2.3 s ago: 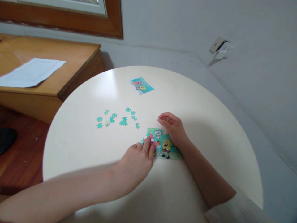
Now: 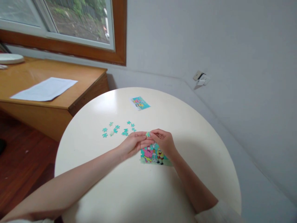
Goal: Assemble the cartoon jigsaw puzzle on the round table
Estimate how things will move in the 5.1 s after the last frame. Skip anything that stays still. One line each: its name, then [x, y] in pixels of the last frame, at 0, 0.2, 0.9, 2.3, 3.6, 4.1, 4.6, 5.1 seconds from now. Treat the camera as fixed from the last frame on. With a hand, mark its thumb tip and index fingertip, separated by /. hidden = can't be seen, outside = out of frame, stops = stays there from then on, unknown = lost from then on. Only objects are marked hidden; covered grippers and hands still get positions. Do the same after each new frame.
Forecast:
small green jigsaw piece: [148, 134] [148, 135] [152, 140] hidden [156, 139] [149, 141] stops
partly assembled SpongeBob puzzle: [155, 153] [155, 153] [155, 153] [157, 152] [162, 153] stops
left hand: [147, 137]/[151, 136] [150, 138]/[149, 138] [153, 142]/[150, 148] [153, 157]/[155, 155] [159, 175]/[160, 157] stops
right hand: [150, 134]/[149, 136] [149, 136]/[150, 137] [153, 141]/[150, 139] [160, 139]/[159, 140] [158, 138]/[157, 139] [151, 141]/[149, 142] stops

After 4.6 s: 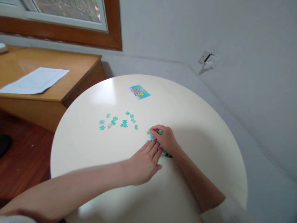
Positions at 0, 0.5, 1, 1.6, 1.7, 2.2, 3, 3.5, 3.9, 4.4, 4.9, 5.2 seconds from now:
left hand: [162, 166]/[162, 149] [163, 167]/[162, 150] [162, 166]/[161, 149] [148, 145]/[149, 134] [147, 146]/[148, 134] [147, 145]/[149, 135] [148, 145]/[149, 138] [146, 145]/[150, 137] [147, 145]/[148, 142] [134, 122]/[138, 123] [136, 130]/[135, 126] [134, 129]/[134, 128]
right hand: [152, 131]/[149, 132] [151, 132]/[149, 133] [151, 131]/[151, 132] [155, 128]/[153, 129] [155, 129]/[153, 129] [156, 131]/[151, 133] [157, 131]/[152, 134] [156, 132]/[151, 135] [156, 134]/[152, 138] stops

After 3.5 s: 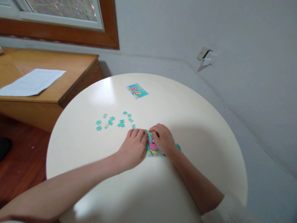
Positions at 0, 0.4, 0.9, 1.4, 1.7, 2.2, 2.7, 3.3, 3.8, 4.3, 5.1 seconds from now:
turquoise and green jigsaw piece: [134, 126] [134, 126] [134, 126] [134, 127] [134, 127] [136, 128] [139, 131] [143, 132] stops
left hand: [144, 145]/[148, 136] [145, 144]/[146, 141] [131, 121]/[136, 122] [134, 129]/[133, 125] [132, 128]/[132, 127] [131, 129]/[133, 127] [134, 131]/[138, 131] [139, 134]/[143, 134] [139, 133]/[144, 134] [140, 134]/[143, 135] [141, 133]/[146, 133]

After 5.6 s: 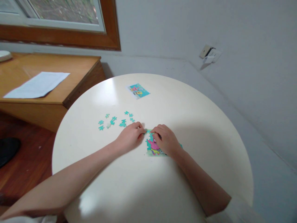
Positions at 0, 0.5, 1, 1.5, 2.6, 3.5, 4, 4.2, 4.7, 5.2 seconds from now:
left hand: [142, 133]/[145, 135] [139, 135]/[143, 136] [139, 137]/[145, 135] stops
right hand: [156, 132]/[151, 136] [156, 132]/[152, 136] [156, 133]/[152, 136] [158, 131]/[156, 136] [161, 130]/[162, 136] stops

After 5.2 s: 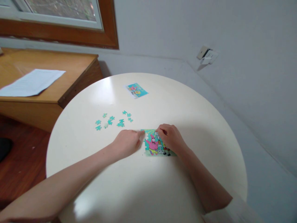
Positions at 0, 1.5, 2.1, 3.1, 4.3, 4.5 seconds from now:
left hand: [137, 139]/[142, 135] [138, 135]/[143, 133] [131, 124]/[135, 121] [121, 122]/[121, 123] stops
right hand: [160, 130]/[161, 136] [169, 124]/[166, 125] [167, 122]/[168, 124] [167, 123]/[167, 125] [175, 122]/[177, 125] [175, 122]/[177, 125]

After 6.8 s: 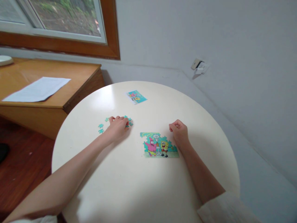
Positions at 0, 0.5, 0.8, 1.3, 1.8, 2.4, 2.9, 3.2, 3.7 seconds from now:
turquoise jigsaw piece: [128, 125] [129, 123] [131, 123] [138, 128] [143, 139] [145, 142] stops
left hand: [125, 127]/[127, 127] [127, 124]/[131, 124] [131, 122]/[133, 123] [137, 130]/[137, 129] [142, 144]/[140, 145] stops

